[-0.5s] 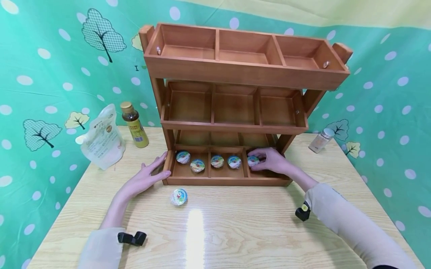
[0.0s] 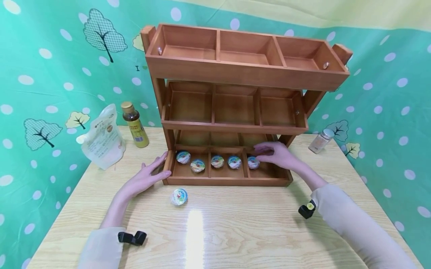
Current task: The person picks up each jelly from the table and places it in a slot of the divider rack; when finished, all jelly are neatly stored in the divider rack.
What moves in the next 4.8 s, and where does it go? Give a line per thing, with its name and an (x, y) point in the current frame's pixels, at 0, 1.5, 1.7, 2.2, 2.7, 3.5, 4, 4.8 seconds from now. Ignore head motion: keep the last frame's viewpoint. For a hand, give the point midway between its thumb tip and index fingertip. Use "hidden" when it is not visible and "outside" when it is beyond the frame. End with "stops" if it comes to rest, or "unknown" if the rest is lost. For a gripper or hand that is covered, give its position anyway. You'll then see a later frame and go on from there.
small jelly cup with colorful lid: (179, 197) (179, 197) (179, 197) (179, 197) (180, 197) (179, 198) (203, 196) (266, 167)
right hand: (253, 154) (173, 185) (172, 189) (171, 195) (172, 200) (172, 201) (197, 200) (261, 170)

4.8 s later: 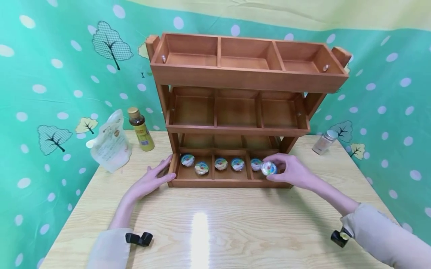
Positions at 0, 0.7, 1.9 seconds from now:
small jelly cup with colorful lid: (269, 169) (275, 161) (272, 162)
right hand: (263, 172) (270, 163) (273, 162)

